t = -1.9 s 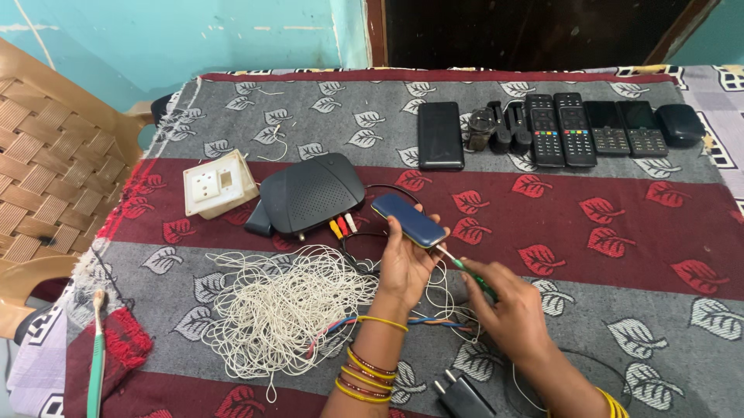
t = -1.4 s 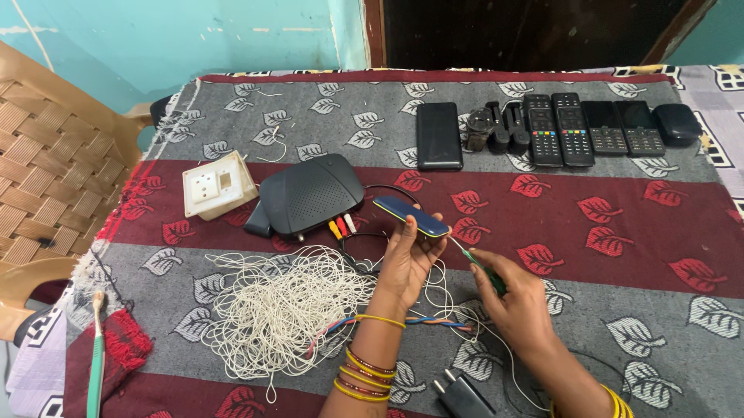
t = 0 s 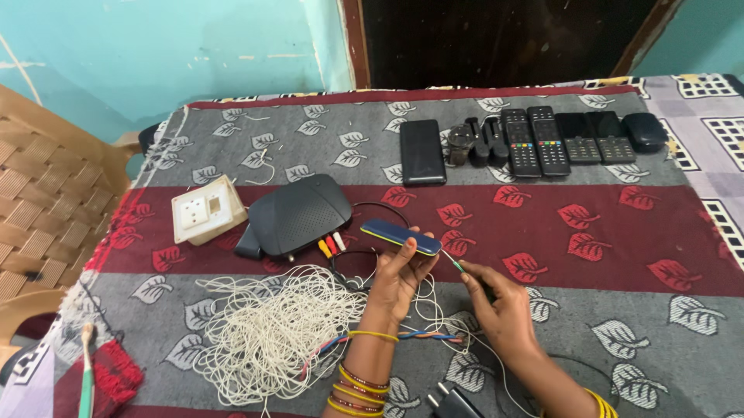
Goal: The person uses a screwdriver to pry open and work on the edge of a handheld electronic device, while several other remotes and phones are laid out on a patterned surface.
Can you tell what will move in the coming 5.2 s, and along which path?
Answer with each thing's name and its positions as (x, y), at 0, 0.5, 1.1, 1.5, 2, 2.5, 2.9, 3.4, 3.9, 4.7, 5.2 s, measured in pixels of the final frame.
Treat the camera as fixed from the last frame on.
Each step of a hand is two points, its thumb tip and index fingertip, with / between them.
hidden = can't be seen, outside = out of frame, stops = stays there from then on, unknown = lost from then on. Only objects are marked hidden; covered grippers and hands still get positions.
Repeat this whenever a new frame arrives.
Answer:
blue phone with yellow edge: (400, 238) (404, 239) (404, 238) (405, 245) (403, 245) (405, 244) (409, 246) (405, 240) (431, 247) (406, 239) (404, 238)
green-handled screwdriver: (467, 275) (471, 275) (472, 275) (468, 271) (476, 279) (469, 279) (470, 269) (473, 267) (481, 262) (466, 275) (464, 277)
left hand: (411, 241)/(418, 230) (411, 242)/(421, 231) (406, 239)/(417, 226) (415, 246)/(411, 234) (417, 255)/(417, 236) (421, 251)/(418, 239) (426, 248)/(422, 235) (411, 240)/(416, 227) (417, 242)/(410, 221) (391, 237)/(384, 218) (393, 237)/(379, 215)
right hand: (466, 281)/(464, 265) (469, 280)/(465, 264) (469, 278)/(465, 264) (465, 277)/(462, 261) (474, 285)/(467, 271) (467, 283)/(464, 269) (471, 276)/(467, 262) (474, 274)/(470, 258) (481, 269)/(477, 260) (465, 280)/(464, 265) (463, 283)/(461, 267)

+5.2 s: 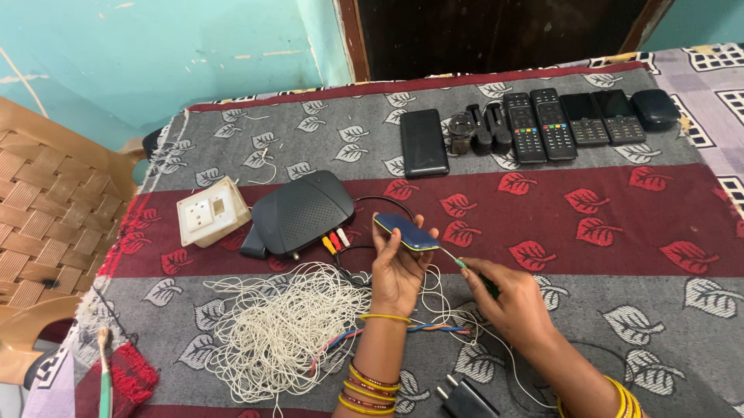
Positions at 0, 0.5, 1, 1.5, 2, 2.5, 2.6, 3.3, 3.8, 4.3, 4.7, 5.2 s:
blue phone with yellow edge: (407, 232) (400, 253) (388, 254) (387, 254) (386, 255) (392, 255) (391, 255) (385, 255) (387, 253) (389, 255) (393, 247) (402, 243)
green-handled screwdriver: (468, 269) (453, 283) (447, 291) (448, 292) (445, 292) (451, 286) (451, 286) (446, 290) (451, 292) (447, 289) (453, 285) (458, 279)
left hand: (395, 231)/(380, 210) (377, 231)/(377, 222) (353, 234)/(379, 230) (352, 235)/(379, 230) (351, 236)/(378, 230) (361, 235)/(362, 228) (359, 235)/(362, 228) (351, 235)/(358, 231) (371, 229)/(359, 221) (373, 232)/(363, 230) (386, 232)/(365, 226) (405, 237)/(375, 224)
right hand: (467, 275)/(465, 259) (452, 285)/(448, 271) (444, 300)/(440, 279) (445, 299)/(439, 280) (442, 301)/(436, 281) (448, 293)/(445, 277) (447, 293)/(444, 276) (443, 299)/(439, 280) (449, 301)/(443, 284) (448, 298)/(445, 281) (450, 292)/(448, 276) (454, 287)/(450, 268)

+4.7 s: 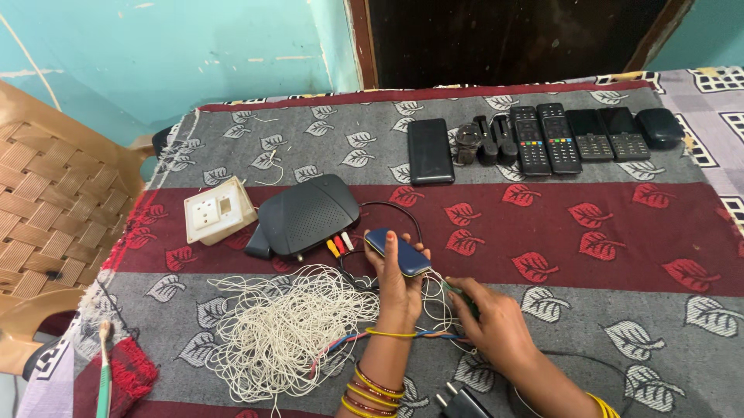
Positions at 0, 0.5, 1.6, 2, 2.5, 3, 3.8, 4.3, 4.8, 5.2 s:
blue phone with yellow edge: (398, 252) (407, 248) (418, 241) (416, 239) (418, 239) (415, 238) (409, 237) (409, 239) (418, 250) (407, 240)
green-handled screwdriver: (457, 291) (462, 287) (475, 279) (473, 279) (471, 281) (469, 280) (467, 284) (469, 282) (474, 294) (464, 285)
left hand: (391, 237)/(371, 230) (410, 243)/(381, 228) (436, 255)/(393, 225) (443, 259)/(391, 222) (446, 260)/(385, 218) (436, 257)/(381, 217) (441, 262)/(372, 212) (444, 261)/(373, 212) (444, 277)/(394, 211) (443, 260)/(374, 211)
right hand: (453, 299)/(452, 283) (458, 294)/(454, 275) (470, 281)/(467, 266) (468, 282)/(465, 265) (465, 286)/(460, 267) (465, 286)/(460, 266) (461, 287)/(456, 270) (465, 289)/(458, 273) (465, 298)/(456, 285) (462, 287)/(455, 272)

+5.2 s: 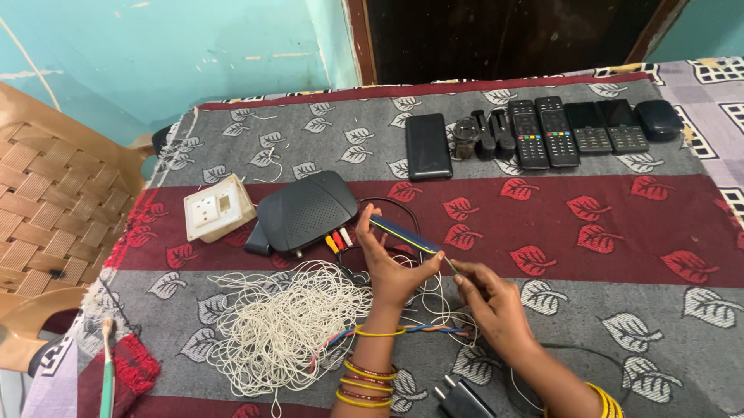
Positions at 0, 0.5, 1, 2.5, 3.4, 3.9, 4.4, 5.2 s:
blue phone with yellow edge: (405, 235) (369, 227) (388, 227) (389, 224) (405, 231) (413, 224) (419, 231) (460, 252)
green-handled screwdriver: (463, 279) (535, 234) hidden hidden (461, 264) (460, 261) (468, 257) (506, 246)
left hand: (441, 254)/(371, 205) (395, 234)/(343, 214) (380, 232)/(375, 209) (386, 231)/(373, 206) (413, 243)/(390, 208) (426, 238)/(398, 203) (428, 246)/(405, 203) (480, 293)/(443, 225)
right hand: (460, 281)/(453, 266) (528, 240)/(526, 225) (477, 229)/(465, 235) (356, 259)/(351, 257) (466, 270)/(461, 254) (464, 271)/(458, 254) (469, 266)/(466, 251) (480, 259)/(494, 268)

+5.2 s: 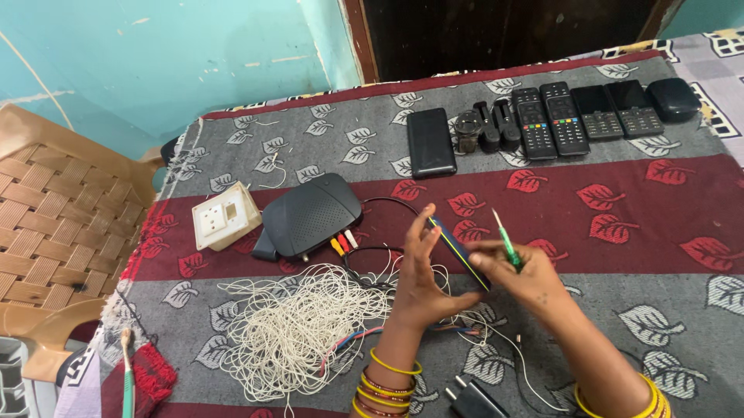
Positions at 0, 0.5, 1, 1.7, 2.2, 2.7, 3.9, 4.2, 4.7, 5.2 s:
blue phone with yellow edge: (459, 252) (458, 244) (431, 242) (423, 240) (390, 238) (391, 236) (392, 233) (393, 236) (397, 230) (401, 230)
green-handled screwdriver: (508, 243) (513, 238) (495, 228) (488, 249) (464, 267) (450, 270) (458, 270) (456, 269) (457, 259) (456, 260)
left hand: (481, 294)/(435, 227) (464, 274)/(438, 214) (453, 253)/(428, 219) (441, 251)/(425, 215) (361, 229)/(389, 221) (363, 231)/(384, 222) (390, 228)/(363, 211) (395, 230)/(366, 216) (404, 232)/(379, 219) (421, 240)/(389, 218)
right hand: (482, 258)/(497, 267) (477, 271)/(515, 272) (501, 240)/(506, 246) (485, 256)/(485, 240) (464, 272)/(463, 253) (449, 280)/(446, 258) (456, 276)/(453, 262) (455, 274)/(455, 264) (457, 265)/(455, 258) (458, 267)/(455, 257)

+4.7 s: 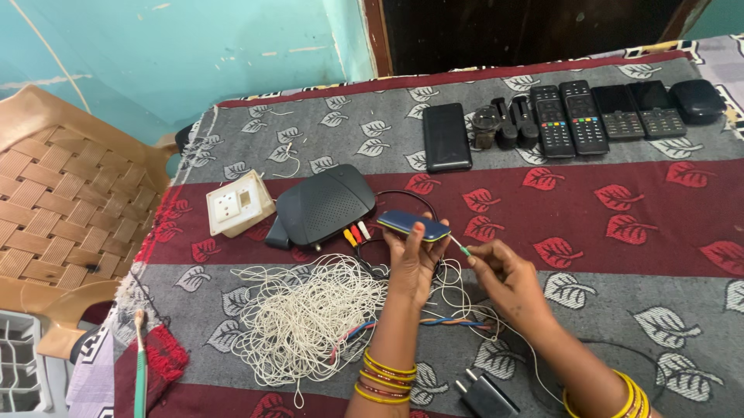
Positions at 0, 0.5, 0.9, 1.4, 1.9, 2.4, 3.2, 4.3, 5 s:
green-handled screwdriver: (472, 257) (472, 258) (474, 258) (478, 258) (480, 261) (467, 260) (462, 260) (467, 268) (477, 284)
left hand: (420, 227)/(395, 214) (437, 236)/(405, 213) (445, 242)/(398, 206) (449, 246)/(370, 203) (453, 247)/(382, 202) (448, 238)/(382, 207) (429, 237)/(394, 211) (433, 246)/(388, 200) (443, 276)/(401, 203)
right hand: (473, 262)/(471, 256) (473, 264)/(471, 254) (475, 264)/(470, 255) (480, 264)/(473, 256) (483, 267)/(476, 260) (463, 269)/(458, 255) (465, 269)/(458, 250) (471, 273)/(459, 257) (481, 284)/(462, 278)

